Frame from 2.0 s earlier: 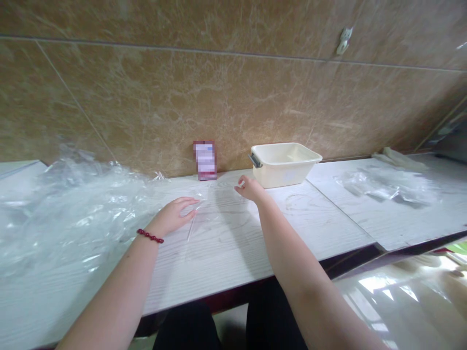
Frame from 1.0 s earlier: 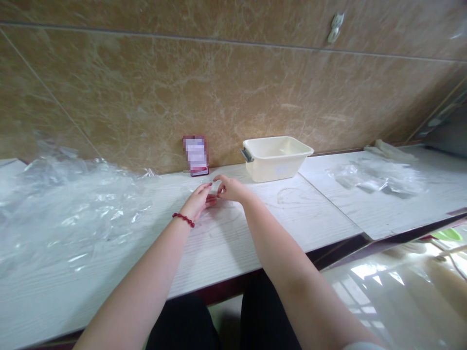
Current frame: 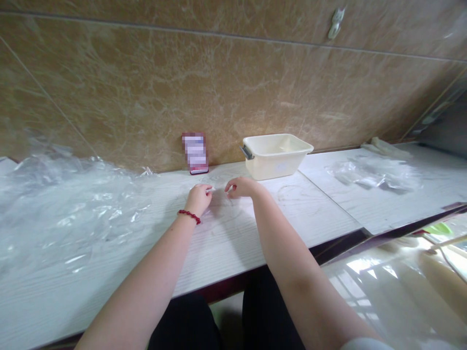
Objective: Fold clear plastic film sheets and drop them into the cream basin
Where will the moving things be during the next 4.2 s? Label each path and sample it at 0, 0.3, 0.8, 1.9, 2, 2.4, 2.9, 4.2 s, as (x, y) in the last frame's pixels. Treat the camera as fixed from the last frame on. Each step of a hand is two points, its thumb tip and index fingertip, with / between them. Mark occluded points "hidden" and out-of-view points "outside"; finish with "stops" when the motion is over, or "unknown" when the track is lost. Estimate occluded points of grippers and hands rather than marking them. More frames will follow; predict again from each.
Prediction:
clear plastic film sheet: (216, 204) (216, 205) (217, 205) (218, 204) (218, 204) (217, 205) (216, 205) (205, 216)
left hand: (210, 192)/(213, 188) (209, 194)/(213, 189) (209, 194)/(212, 189) (226, 208)/(221, 197) (226, 208)/(221, 197) (223, 206)/(218, 198) (217, 202)/(207, 196) (184, 243)/(187, 225)
right hand: (229, 197)/(226, 192) (229, 202)/(225, 192) (229, 205)/(224, 194) (231, 206)/(224, 194) (231, 206)/(224, 194) (232, 206)/(225, 194) (230, 202)/(226, 192) (224, 239)/(224, 240)

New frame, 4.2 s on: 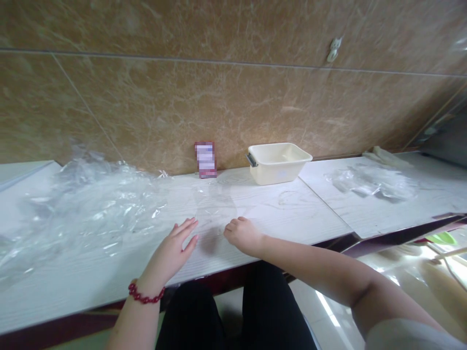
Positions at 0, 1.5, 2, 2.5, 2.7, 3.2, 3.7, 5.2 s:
clear plastic film sheet: (215, 216) (212, 235) (209, 227) (212, 224) (211, 224) (215, 223) (211, 228) (212, 227)
left hand: (198, 237)/(200, 222) (195, 235)/(198, 234) (199, 221)/(197, 220) (197, 222)/(187, 210) (197, 221)/(189, 209) (199, 228)/(192, 215) (196, 242)/(186, 231) (195, 238)/(188, 229)
right hand: (230, 236)/(230, 236) (230, 228)/(230, 230) (227, 220)/(227, 217) (234, 222)/(230, 205) (233, 222)/(228, 205) (237, 219)/(235, 206) (232, 225)/(234, 218) (237, 220)/(239, 217)

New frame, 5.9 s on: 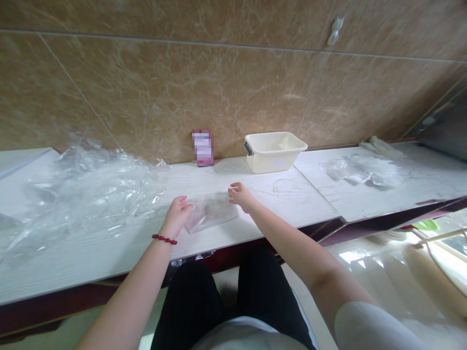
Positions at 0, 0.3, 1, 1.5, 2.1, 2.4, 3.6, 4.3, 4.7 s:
clear plastic film sheet: (211, 211) (213, 210) (217, 207) (219, 209) (220, 207) (219, 207) (203, 211) (209, 209) (211, 209)
left hand: (194, 205)/(187, 198) (201, 206)/(196, 197) (219, 215)/(218, 203) (220, 215)/(219, 203) (223, 220)/(220, 202) (223, 221)/(224, 204) (186, 218)/(185, 209) (209, 212)/(208, 199) (205, 219)/(197, 198)
right hand: (228, 189)/(229, 186) (230, 187)/(230, 185) (230, 194)/(229, 188) (231, 219)/(228, 206) (237, 187)/(235, 185) (233, 181)/(231, 182) (210, 209)/(214, 196) (213, 209)/(214, 196) (229, 206)/(231, 194)

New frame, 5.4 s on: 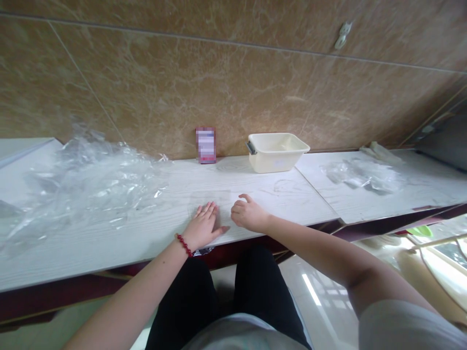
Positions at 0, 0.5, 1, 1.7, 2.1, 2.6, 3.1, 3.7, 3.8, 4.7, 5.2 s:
clear plastic film sheet: (213, 205) (222, 187) (214, 188) (214, 190) (217, 190) (213, 183) (216, 186) (214, 182) (215, 184) (218, 180) (217, 178)
left hand: (226, 228)/(218, 207) (215, 190)/(222, 189) (204, 178)/(210, 176) (209, 184)/(214, 182) (211, 184)/(216, 183) (204, 175)/(209, 169) (205, 182)/(210, 173) (206, 180)/(207, 176) (206, 180)/(205, 177) (204, 182)/(206, 172) (207, 182)/(207, 173)
right hand: (235, 218)/(235, 219) (244, 167)/(233, 172) (228, 172)/(220, 179) (212, 189)/(215, 175) (228, 175)/(228, 171) (229, 167)/(225, 173) (225, 177)/(225, 179) (228, 175)/(227, 175) (228, 176)/(228, 175) (224, 179)/(224, 173) (224, 181)/(227, 168)

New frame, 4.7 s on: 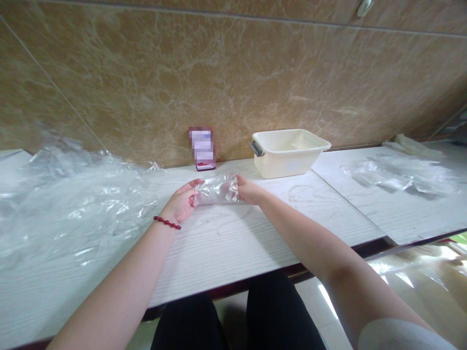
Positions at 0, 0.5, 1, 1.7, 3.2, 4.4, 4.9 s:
clear plastic film sheet: (217, 190) (216, 187) (219, 193) (218, 195) (217, 193) (224, 192) (215, 199)
left hand: (200, 193)/(201, 181) (204, 193)/(203, 182) (207, 197)/(209, 187) (205, 196)/(207, 183) (206, 190)/(206, 182) (212, 206)/(210, 193) (215, 208)/(213, 193)
right hand: (225, 188)/(225, 180) (226, 191)/(228, 174) (229, 195)/(227, 181) (234, 190)/(224, 180) (226, 191)/(225, 191) (241, 181)/(238, 179) (214, 208)/(215, 193)

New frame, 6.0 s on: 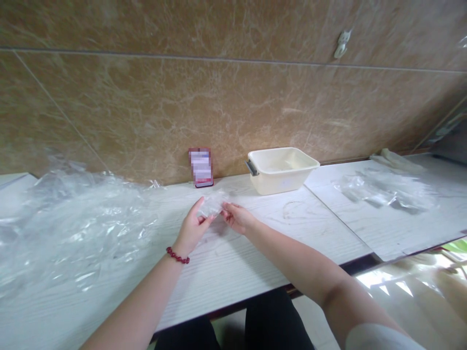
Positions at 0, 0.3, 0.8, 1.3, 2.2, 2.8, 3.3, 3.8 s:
clear plastic film sheet: (213, 205) (218, 208) (220, 212) (230, 192) hidden hidden (277, 168) (277, 169)
left hand: (215, 216)/(205, 198) (205, 211)/(200, 197) (216, 217)/(215, 204) (216, 214)/(206, 194) (215, 214)/(213, 201) (215, 215)/(213, 202) (216, 216)/(215, 204) (217, 216)/(217, 206)
right hand: (222, 202)/(224, 204) (223, 201)/(225, 202) (223, 205)/(225, 207) (236, 185)/(238, 186) unknown

